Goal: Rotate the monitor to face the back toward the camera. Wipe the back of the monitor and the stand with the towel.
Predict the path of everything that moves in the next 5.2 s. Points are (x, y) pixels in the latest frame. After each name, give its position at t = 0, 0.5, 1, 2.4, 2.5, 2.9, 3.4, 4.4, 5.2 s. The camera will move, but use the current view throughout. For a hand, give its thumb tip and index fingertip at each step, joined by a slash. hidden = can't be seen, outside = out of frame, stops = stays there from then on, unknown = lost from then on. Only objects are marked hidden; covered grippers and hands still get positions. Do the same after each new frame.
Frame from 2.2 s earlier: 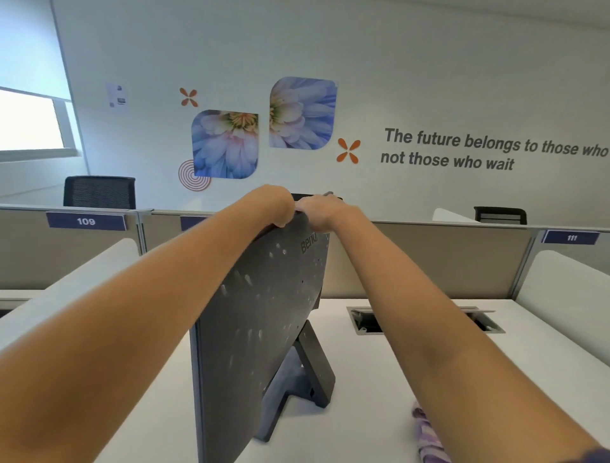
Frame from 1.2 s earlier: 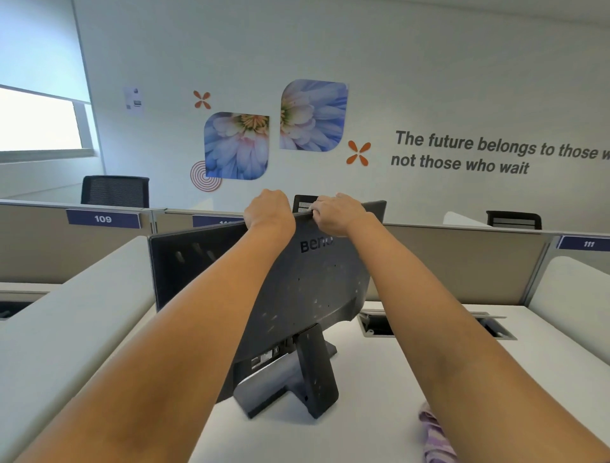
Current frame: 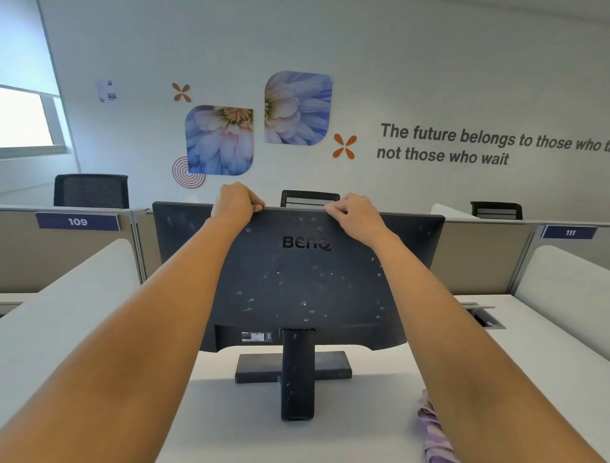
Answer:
purple and white striped towel: (433, 432) (433, 432) hidden (401, 354) (384, 333) (302, 262) (207, 249) (171, 252) (167, 267)
left hand: (253, 205)/(258, 205) (249, 205)/(256, 203) (281, 274)/(267, 244) (293, 384)/(275, 353) (282, 366)/(267, 342) (237, 303)/(230, 280) (147, 226)/(135, 207) (103, 243)/(153, 237) (98, 243)/(150, 237)
right hand: (329, 205)/(331, 215) (332, 207)/(330, 204) (350, 274)/(356, 247) (387, 358)/(411, 340) (374, 330)/(392, 312) (308, 270)/(327, 239) (232, 273)/(248, 229) (217, 246)/(228, 202) (219, 264)/(194, 236)

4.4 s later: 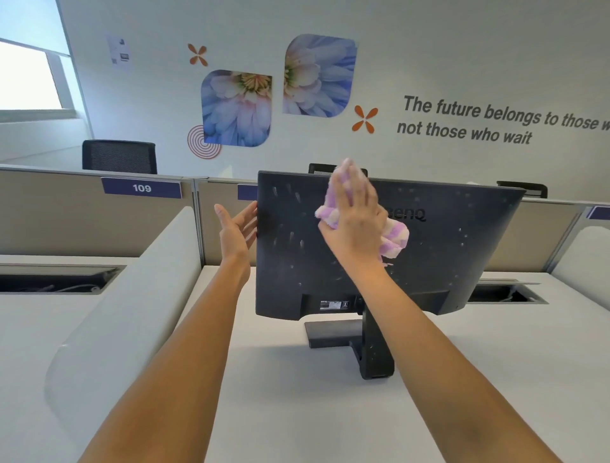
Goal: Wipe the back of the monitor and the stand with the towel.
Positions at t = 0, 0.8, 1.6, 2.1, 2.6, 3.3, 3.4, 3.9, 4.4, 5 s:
purple and white striped towel: (360, 215) (347, 229) (327, 242) (307, 224) (300, 185) (323, 200) (312, 218) (344, 209) (331, 273) (371, 225)
left hand: (223, 207)/(257, 203) (218, 207)/(255, 203) (219, 208)/(258, 203) (213, 208)/(257, 204) (210, 208)/(257, 207) (212, 210)/(258, 209) (211, 211)/(257, 208) (215, 210)/(259, 207) (225, 209)/(260, 206) (294, 176)/(288, 160)
right hand: (324, 214)/(342, 171) (323, 231)/(306, 203) (314, 250)/(278, 238) (294, 244)/(263, 230) (279, 193)/(255, 164) (302, 208)/(277, 181) (294, 221)/(266, 201) (330, 210)/(310, 178) (322, 289)/(289, 278) (345, 226)/(333, 190)

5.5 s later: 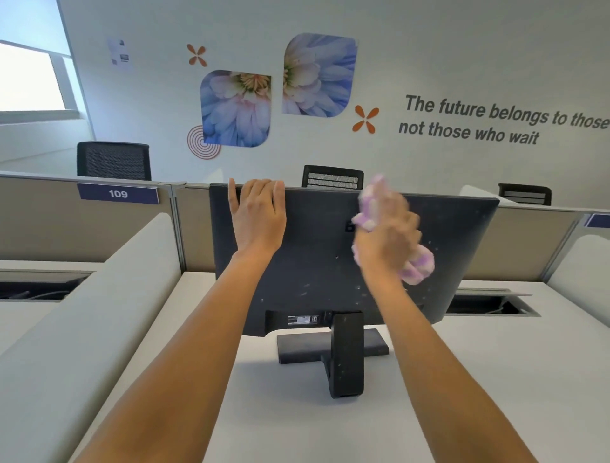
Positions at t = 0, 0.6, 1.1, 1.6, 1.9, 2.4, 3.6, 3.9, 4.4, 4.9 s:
purple and white striped towel: (391, 234) (443, 234) (441, 239) (465, 236) (468, 269) (459, 224) (441, 278) (447, 232) (429, 265) (387, 301)
left hand: (279, 182)/(281, 186) (370, 186)/(364, 191) (393, 190)/(388, 193) (396, 190)/(389, 193) (397, 190)/(389, 194) (400, 191)/(390, 193) (391, 193)/(390, 191) (387, 194)/(389, 190) (383, 195)/(387, 189) (353, 212)/(348, 191)
right hand: (362, 222)/(373, 189) (412, 227)/(431, 192) (413, 241)/(414, 205) (445, 230)/(458, 194) (475, 244)/(503, 230) (422, 210)/(444, 178) (426, 275)/(409, 252) (421, 235)/(421, 196) (414, 263)/(397, 237) (373, 314)/(347, 301)

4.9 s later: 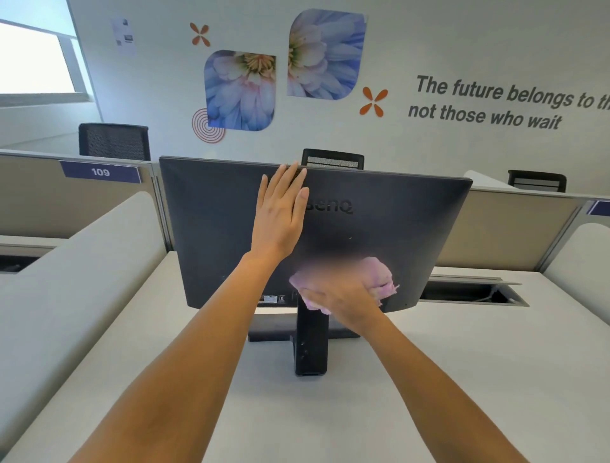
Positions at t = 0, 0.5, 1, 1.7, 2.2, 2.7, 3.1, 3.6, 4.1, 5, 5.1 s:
purple and white striped towel: (348, 284) (332, 226) (324, 231) (271, 255) (257, 305) (228, 206) (226, 289) (207, 236) (230, 293) (255, 288) (261, 275)
left hand: (300, 189)/(300, 167) (231, 219)/(217, 193) (174, 239)/(166, 227) (151, 256)/(181, 249) (143, 256)/(185, 253) (140, 255)/(183, 252) (133, 253)/(183, 253) (130, 253)/(184, 254) (131, 254)/(182, 253) (140, 254)/(185, 253) (143, 255)/(184, 252)
right hand: (334, 296)/(306, 281) (314, 229)/(297, 199) (307, 231)/(294, 194) (263, 253)/(235, 226) (247, 327)/(219, 310) (206, 192)/(189, 170) (203, 302)/(188, 293) (182, 229)/(167, 220) (214, 299)/(188, 283) (244, 291)/(219, 271) (254, 272)/(234, 248)

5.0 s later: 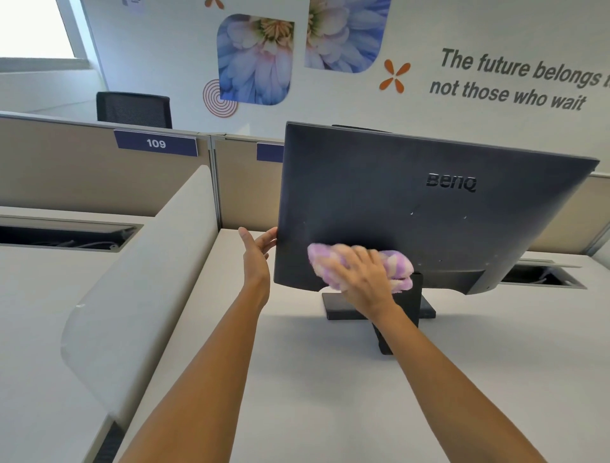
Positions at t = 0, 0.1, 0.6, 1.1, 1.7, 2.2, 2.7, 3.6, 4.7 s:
purple and white striped towel: (362, 267) (375, 255) (388, 272) (473, 223) (479, 268) (486, 258) (498, 290) (545, 210) (577, 186)
left hand: (245, 231)/(279, 230) (248, 231)/(279, 230) (281, 241)/(276, 232) (356, 213)/(333, 187) (417, 150)/(408, 123) (480, 150)/(467, 137) (485, 148)/(473, 142) stops
right hand: (345, 270)/(326, 250) (361, 251)/(348, 226) (367, 273)/(350, 257) (439, 225)/(450, 189) (456, 266)/(457, 241) (454, 259)/(462, 234) (519, 265)/(527, 266) (534, 196)/(559, 172) (568, 161)/(586, 135)

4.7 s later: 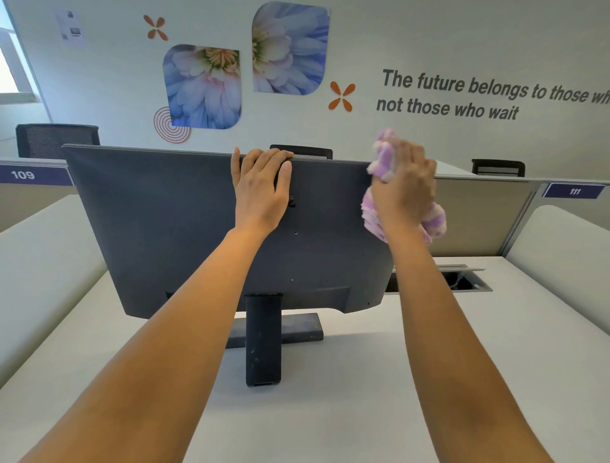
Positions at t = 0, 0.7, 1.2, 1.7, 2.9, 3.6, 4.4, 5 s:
purple and white striped towel: (400, 193) (356, 277) (284, 309) (291, 315) (383, 282) (306, 313) (310, 303) (321, 310)
right hand: (387, 168)/(398, 142) (361, 253)/(381, 253) (257, 329)/(248, 302) (262, 320)/(251, 307) (407, 252)/(398, 255) (320, 290)/(330, 295) (294, 296)/(312, 273) (293, 311)/(303, 278)

